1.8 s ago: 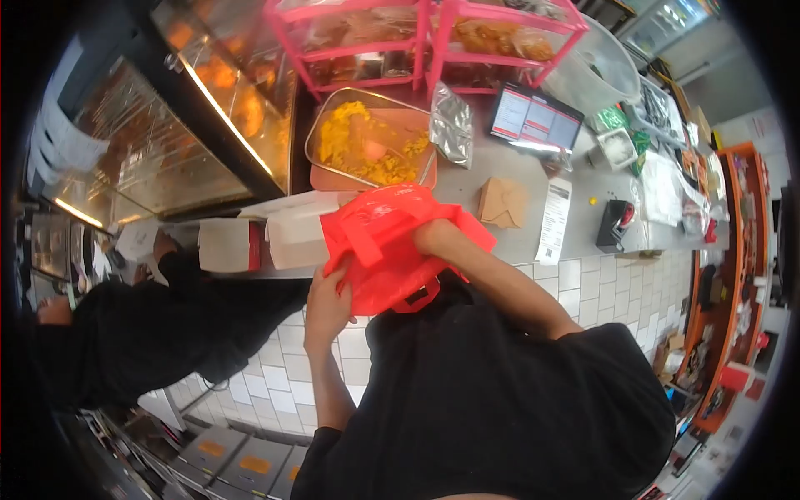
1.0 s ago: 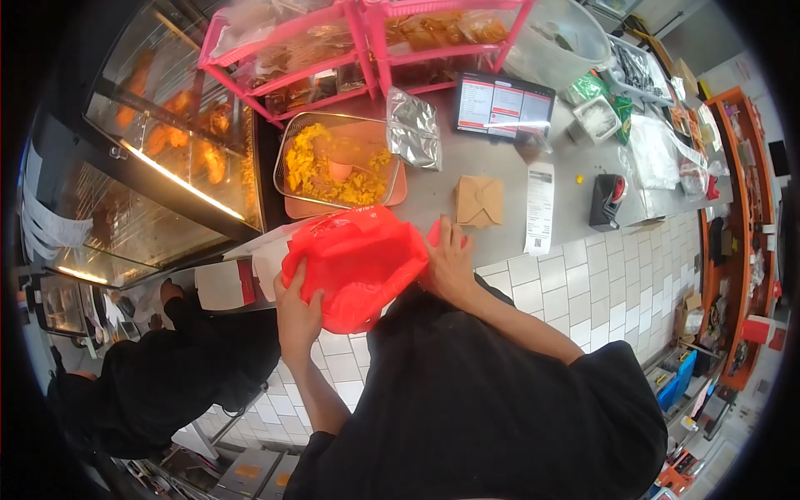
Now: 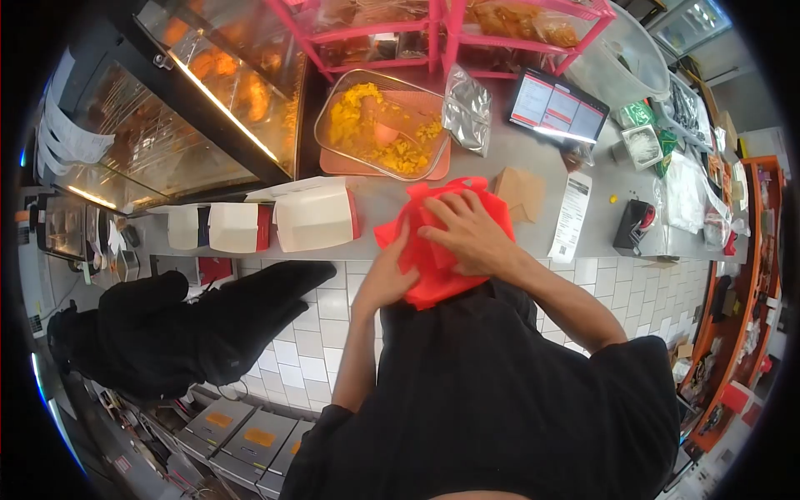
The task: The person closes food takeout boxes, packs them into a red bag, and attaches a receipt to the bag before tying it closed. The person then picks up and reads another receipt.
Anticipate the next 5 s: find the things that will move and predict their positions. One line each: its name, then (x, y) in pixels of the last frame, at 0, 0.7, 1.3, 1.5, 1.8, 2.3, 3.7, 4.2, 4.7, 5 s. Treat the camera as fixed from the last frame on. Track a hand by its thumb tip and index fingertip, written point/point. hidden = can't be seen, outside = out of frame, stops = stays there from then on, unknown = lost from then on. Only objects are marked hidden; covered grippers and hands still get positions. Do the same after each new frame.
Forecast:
red tote bag: (440, 240) (446, 233) (442, 228) (437, 234) (431, 220) (473, 219) (558, 213) (566, 209) (573, 204) (577, 202)
brown paper takeout box: (519, 195) (514, 198) (410, 239) (415, 244) (412, 234) hidden hidden hidden hidden hidden
left hand: (411, 268)/(402, 215) (404, 257)/(399, 223) (404, 261)/(395, 217) (393, 267)/(379, 221) (396, 252)/(377, 214) (436, 237)/(426, 209) (475, 242)/(454, 237) unknown
right hand: (454, 259)/(423, 233) (522, 206)/(514, 172) (422, 271)/(404, 223) (419, 256)/(398, 237) (420, 249)/(402, 231) (464, 238)/(463, 231) (617, 208)/(609, 179) unknown

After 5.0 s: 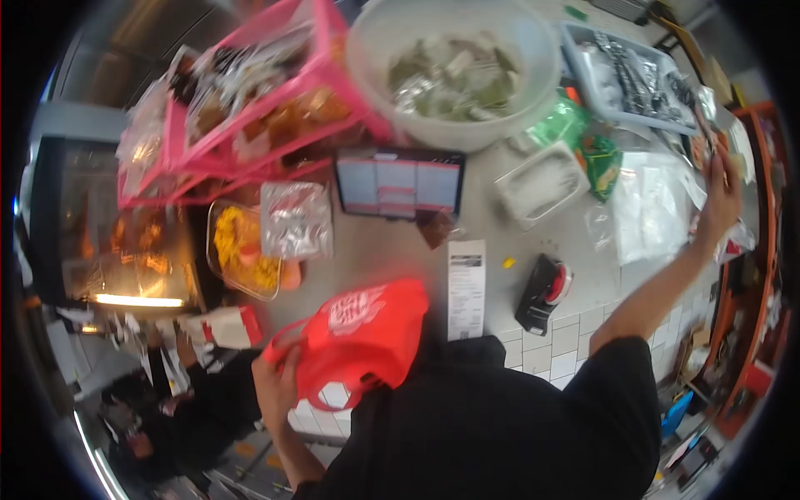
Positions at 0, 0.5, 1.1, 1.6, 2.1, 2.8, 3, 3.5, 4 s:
red tote bag: (356, 340) (353, 336) (331, 361) (336, 368) (307, 378) (340, 351) (340, 348) (343, 345) (361, 338)
left hand: (297, 352)/(299, 341) (286, 339)/(290, 318) (284, 357)/(291, 341) (303, 414)/(302, 385) (311, 388)/(305, 380) (311, 393)/(307, 379) (313, 393)/(308, 379) (317, 388)/(277, 357) (328, 378)/(297, 344)
right hand: (715, 161)/(714, 150) (346, 356)/(342, 346) (366, 407)/(360, 390) (388, 400)/(373, 391) (391, 422)/(384, 405) (379, 249)/(364, 213) (382, 246)/(368, 209) stops

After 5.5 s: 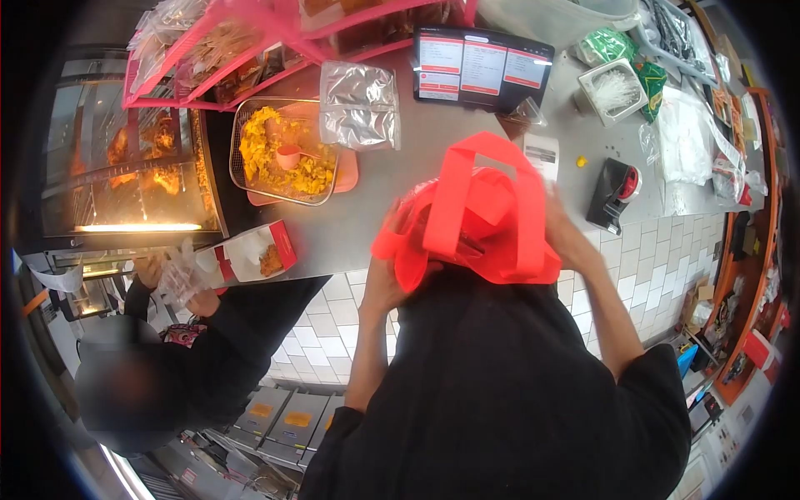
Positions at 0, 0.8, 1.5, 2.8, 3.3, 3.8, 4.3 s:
red tote bag: (469, 219) (421, 208) (414, 215) (407, 227) (430, 216) (498, 225) (446, 222)
left hand: (435, 263)/(420, 213) (429, 230)/(418, 211) (404, 241)/(388, 186) (414, 236)/(413, 192) (403, 263)/(457, 183) (481, 175)/(503, 81) (455, 213)/(444, 175)
right hand: (525, 235)/(523, 176) (452, 225)/(452, 177) (413, 239)/(400, 212) (451, 269)/(434, 204) (506, 208)/(439, 186) (506, 255)/(573, 299) (629, 105)/(627, 99)

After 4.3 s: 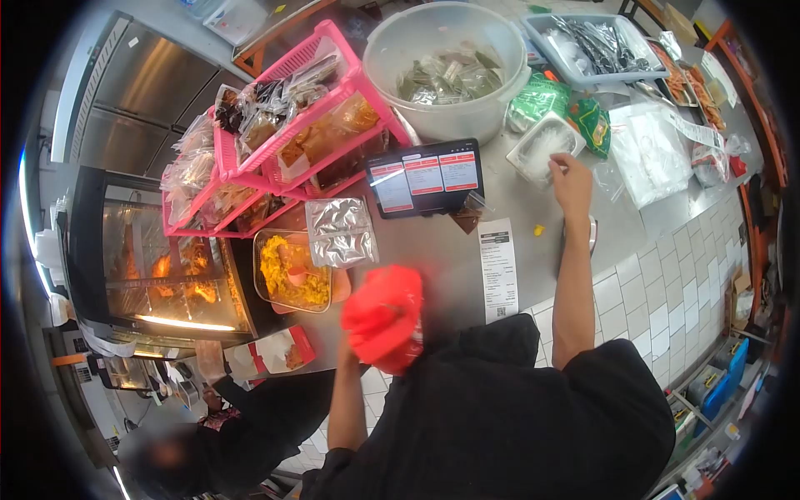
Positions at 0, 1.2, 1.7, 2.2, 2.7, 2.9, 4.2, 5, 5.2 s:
red tote bag: (384, 319) (428, 313) (433, 320) (421, 303) (406, 293) (413, 303) (415, 292) stops
white zip tie: (552, 156) (572, 163) (413, 312) (399, 301) (384, 290) (399, 319) (397, 312) (398, 312) (405, 314)
left hand: (388, 312)/(378, 286) (424, 321)/(420, 310) (413, 332)/(418, 322) (388, 313)/(381, 295) (378, 305)/(367, 293) (384, 316)/(379, 305) (387, 311)/(393, 300) stops
right hand: (554, 161)/(553, 155) (574, 162)/(577, 157) (425, 306)/(419, 296) (400, 295)/(396, 282) (391, 305)/(387, 291) (402, 330)/(398, 317) (403, 315)/(406, 314) stops

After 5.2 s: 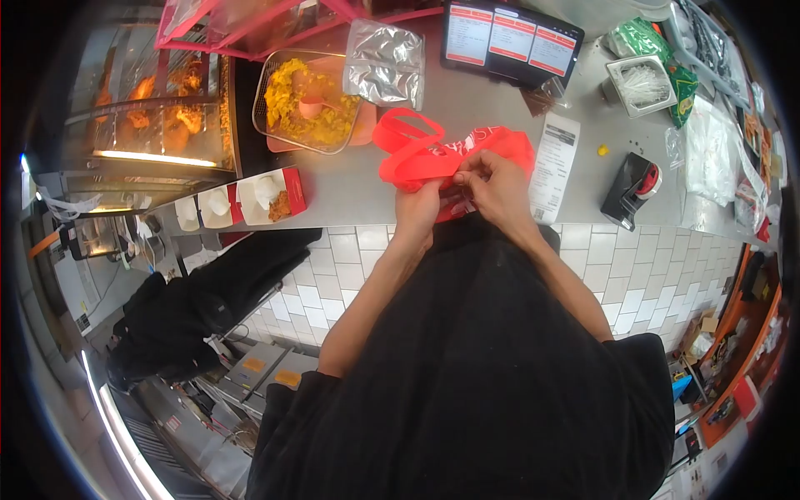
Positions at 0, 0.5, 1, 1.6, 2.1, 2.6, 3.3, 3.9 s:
white zip tie: (455, 176) (458, 176) (436, 187) hidden hidden hidden hidden hidden
printed paper receipt: (552, 167) (552, 167) (552, 167) (547, 171) (559, 221) (545, 244) (590, 255) (590, 259)
left hand: (439, 167)/(443, 159) (444, 168)/(442, 161) (424, 158)/(428, 157) (452, 178)/(417, 130) (537, 219)/(542, 198) (575, 248)/(585, 236) (607, 246)/(611, 229) (608, 253)/(606, 236)
right hand: (461, 175)/(462, 172) (465, 176)/(465, 171) (456, 205)/(450, 206) (558, 156)/(583, 147) (574, 220)/(580, 205) (646, 216)/(636, 217) (631, 245)/(623, 238) (630, 243)/(624, 233)

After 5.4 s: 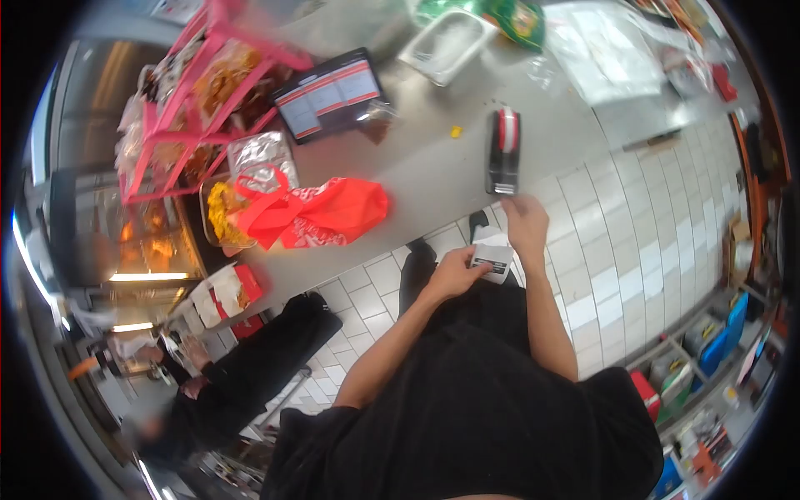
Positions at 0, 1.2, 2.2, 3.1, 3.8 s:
red tote bag: (312, 212) (294, 212) (281, 233) (302, 223) (307, 222)
printed paper receipt: (492, 256) (236, 257) (180, 275) (243, 266) (238, 254)
left hand: (490, 267)/(489, 258) (216, 226)/(218, 202) (218, 254)/(224, 239) (221, 263)/(208, 249) (215, 249)/(211, 236)
right hand: (505, 199)/(506, 203) (243, 242)/(212, 228) (188, 238)/(118, 230) (230, 225)/(220, 215) (238, 246)/(236, 226)

